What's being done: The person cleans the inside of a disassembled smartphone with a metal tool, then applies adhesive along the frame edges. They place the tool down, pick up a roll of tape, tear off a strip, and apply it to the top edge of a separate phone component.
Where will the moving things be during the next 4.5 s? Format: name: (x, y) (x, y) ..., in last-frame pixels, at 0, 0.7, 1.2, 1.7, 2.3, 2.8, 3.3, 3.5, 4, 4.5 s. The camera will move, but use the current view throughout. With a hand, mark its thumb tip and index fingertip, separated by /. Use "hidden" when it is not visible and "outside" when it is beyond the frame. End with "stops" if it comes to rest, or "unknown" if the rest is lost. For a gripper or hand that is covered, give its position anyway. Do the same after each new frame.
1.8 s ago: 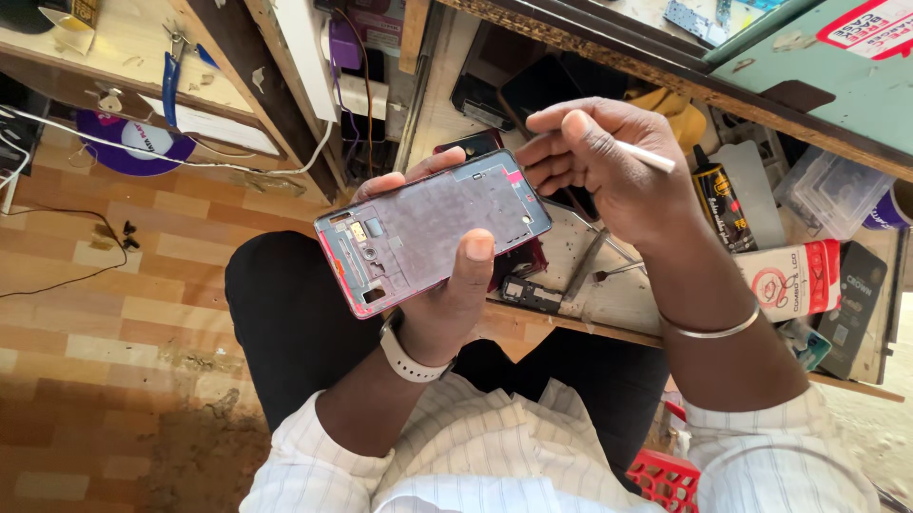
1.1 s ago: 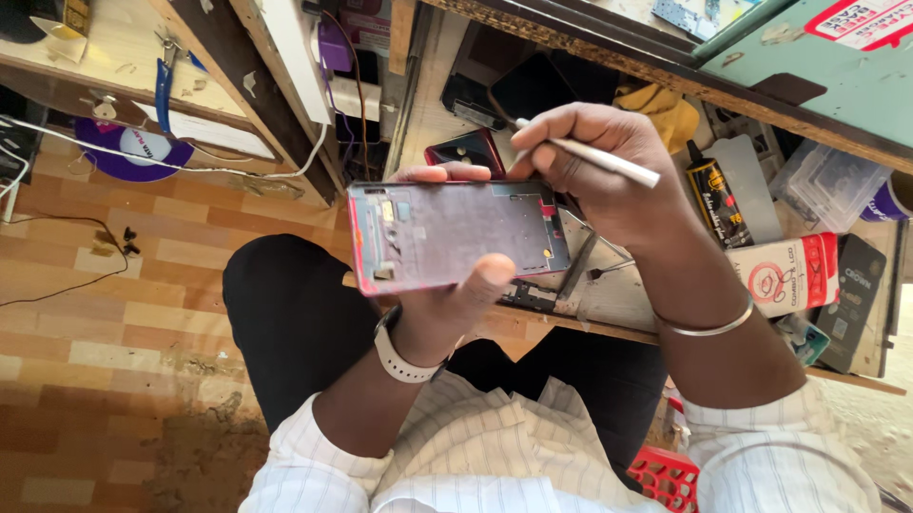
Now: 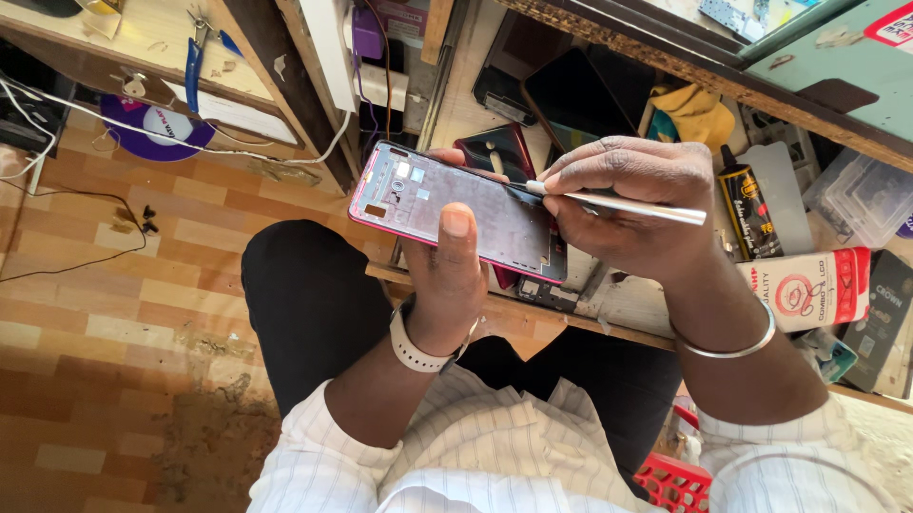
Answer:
red-edged smartphone frame: (459, 212) (478, 217) (488, 223) (506, 229) (512, 237) (514, 239) (516, 239) (510, 237) (492, 226) (495, 224)
silver metal precision knife: (605, 201) (599, 216) (606, 221) (584, 217) (585, 214) (594, 231) (588, 229) (601, 236) (603, 217) (601, 217)
left hand: (451, 217)/(456, 156) (483, 232)/(472, 161) (513, 248)/(493, 165) (531, 266)/(519, 186) (542, 282)/(522, 187) (545, 276)/(538, 196) (547, 284)/(527, 200) (546, 280)/(522, 189) (518, 256)/(491, 169) (537, 260)/(496, 173)
right hand: (550, 196)/(554, 184) (543, 198)/(545, 189) (539, 197)/(541, 187) (529, 195)/(541, 182) (524, 191)/(544, 182) (535, 201)/(551, 194) stops

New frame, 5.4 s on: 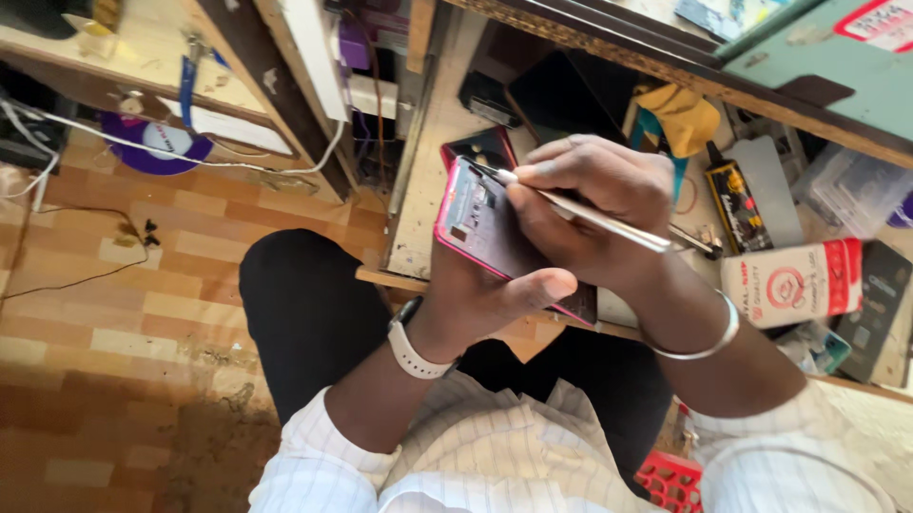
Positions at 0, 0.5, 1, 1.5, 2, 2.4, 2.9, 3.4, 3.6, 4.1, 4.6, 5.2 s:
red-edged smartphone frame: (515, 241) (520, 246) (515, 258) (508, 271) (502, 256) (501, 255) (493, 265) (514, 269) (514, 268) (513, 265) (501, 256) (508, 243)
silver metal precision knife: (576, 208) (596, 219) (580, 189) (579, 178) (597, 173) (588, 175) (577, 173) (600, 167) (609, 162) (609, 157) (622, 152) (604, 179)
left hand: (558, 285)/(528, 196) (562, 292)/(543, 207) (521, 268)/(534, 192) (474, 246)/(545, 221) (469, 223)/(536, 207) (472, 220)/(536, 205) (445, 215)/(533, 225) (492, 211)/(553, 239) (493, 211)/(553, 241) (496, 204)/(556, 244) (458, 173)/(552, 196) (452, 180)/(541, 196)
right hand: (515, 188)/(537, 181) (530, 193)/(546, 184) (525, 181)/(538, 167) (535, 186)/(538, 168) (539, 165)/(544, 148) (531, 163)/(538, 153) (527, 177)/(532, 158) (535, 168)/(541, 153) (538, 176)/(546, 151) (536, 167)/(545, 141) (582, 117)/(565, 108) (550, 177)/(560, 161)

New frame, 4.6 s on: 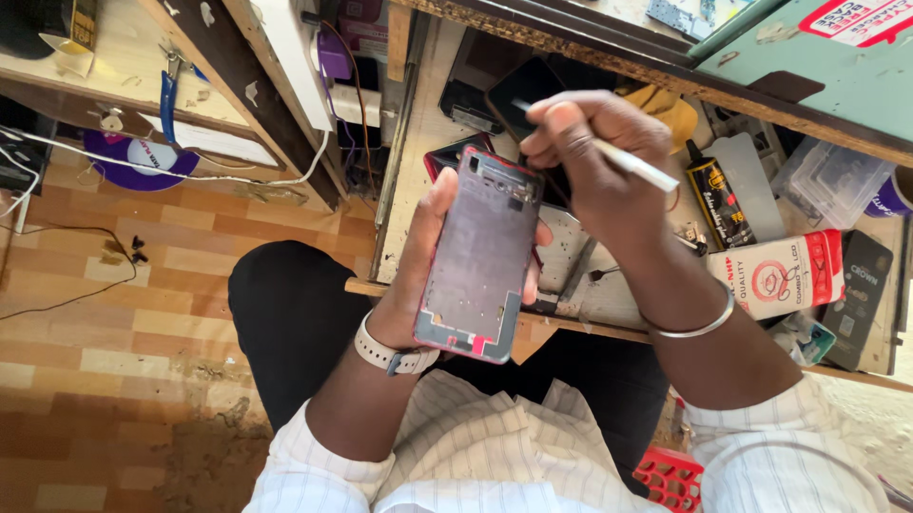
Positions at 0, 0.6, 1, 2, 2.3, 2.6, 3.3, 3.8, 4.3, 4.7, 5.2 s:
red-edged smartphone frame: (479, 255) (487, 242) (487, 241) (480, 243) (477, 265) (472, 255) (470, 211) (455, 227) (480, 223) (511, 235) (502, 230)
silver metal precision knife: (599, 145) (565, 178) (570, 165) (567, 167) (552, 185) (564, 176) (598, 174) (576, 173) (547, 203) (523, 213) (523, 215)
left hand: (432, 171)/(529, 192) (426, 178)/(519, 193) (425, 180)/(521, 195) (418, 179)/(514, 188) (438, 181)/(527, 210) (423, 169)/(523, 192) (505, 243)/(446, 159) (463, 252)/(429, 172) (474, 243)/(469, 176) (500, 254)/(519, 218) (494, 249)/(502, 194)
right hand: (558, 111)/(540, 102) (527, 173)/(536, 157) (531, 162)/(545, 144) (527, 162)/(538, 146) (510, 174)/(517, 159) (521, 162)/(532, 148) (555, 137)/(566, 131) (553, 150)/(566, 139) (535, 186)/(544, 173) (524, 205)/(527, 188) (527, 201)/(532, 183)

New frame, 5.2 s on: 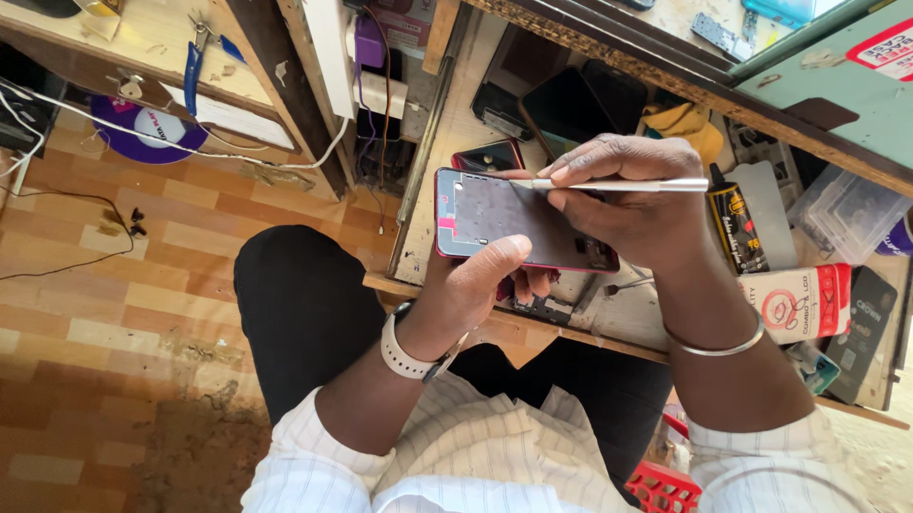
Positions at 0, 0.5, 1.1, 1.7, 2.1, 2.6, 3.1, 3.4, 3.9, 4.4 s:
red-edged smartphone frame: (525, 222) (524, 223) (528, 226) (547, 253) (547, 252) (526, 236) (516, 224) (529, 226) (536, 231) (537, 233)
silver metal precision knife: (609, 185) (633, 186) (610, 198) (604, 189) (598, 199) (667, 171) (696, 247) (636, 332) stops
black and yellow adhesive tube: (736, 225) (736, 225) (736, 225) (736, 225) (736, 225) (736, 225) (736, 225) (736, 225) (729, 195) (719, 196)
left hand: (517, 241)/(528, 186) (515, 245)/(524, 188) (520, 244)/(538, 208) (539, 270)/(546, 245) (532, 269)/(542, 241) (513, 256)/(536, 195) (508, 246)/(527, 178) (521, 247)/(539, 176) (522, 255)/(543, 181) (522, 258)/(545, 184)
right hand: (553, 195)/(561, 177) (566, 194)/(573, 181) (553, 199)/(557, 190) (539, 206)/(546, 187) (536, 210)/(548, 182) (590, 148)/(597, 139) (685, 274)/(715, 266) (702, 198)/(743, 182) (709, 180)/(720, 176) (714, 191)/(719, 178)

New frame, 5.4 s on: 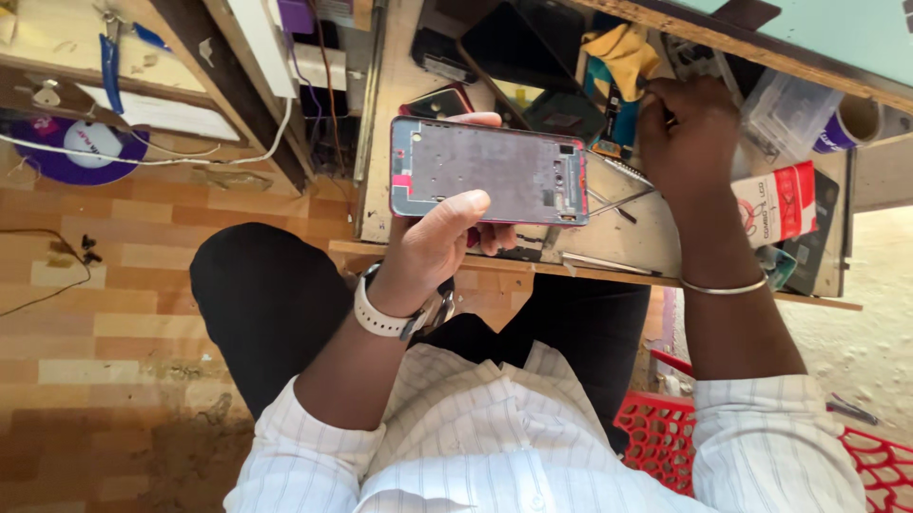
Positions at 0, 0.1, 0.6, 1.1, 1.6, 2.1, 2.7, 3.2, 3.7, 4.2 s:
black and yellow adhesive tube: (668, 117) (668, 115) (702, 128) (601, 105) (510, 12) (500, 13) (508, 4) outside outside outside
left hand: (479, 198)/(492, 123) (478, 198)/(491, 124) (476, 200)/(490, 125) (487, 184)/(478, 119) (489, 191)/(500, 152) (491, 190)/(500, 132) (489, 188)/(498, 127) (489, 188)/(495, 132) (490, 188)/(501, 146) (492, 180)/(492, 124)
right hand: (656, 106)/(652, 97) (640, 100)/(646, 103) (672, 149)/(699, 110) (621, 168)/(619, 77) (587, 79)/(605, 36) (566, 91)/(588, 38) stops

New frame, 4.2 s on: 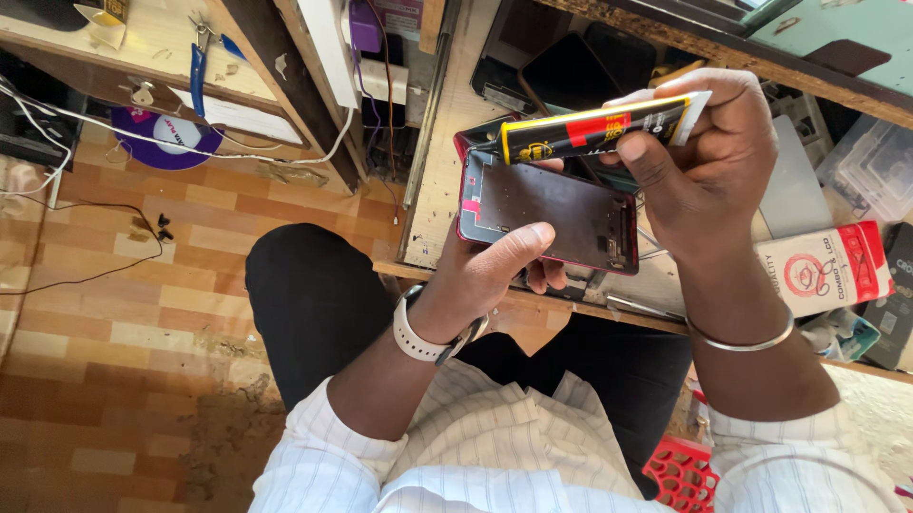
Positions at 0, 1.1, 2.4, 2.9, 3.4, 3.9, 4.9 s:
red-edged smartphone frame: (548, 209) (544, 200) (525, 190) (515, 184) (517, 185) (515, 184) (497, 162)
left hand: (546, 225)/(552, 167) (542, 220)/(554, 202) (521, 209)/(544, 202) (509, 202)/(507, 133) (513, 206)/(533, 188) (511, 204)/(531, 189) (522, 208)/(470, 118)
right hand: (626, 140)/(666, 95) (619, 157)/(673, 103) (630, 150)/(686, 101) (633, 144)/(689, 96) (629, 144)/(678, 96) (632, 141)/(680, 94) (619, 146)/(653, 111)

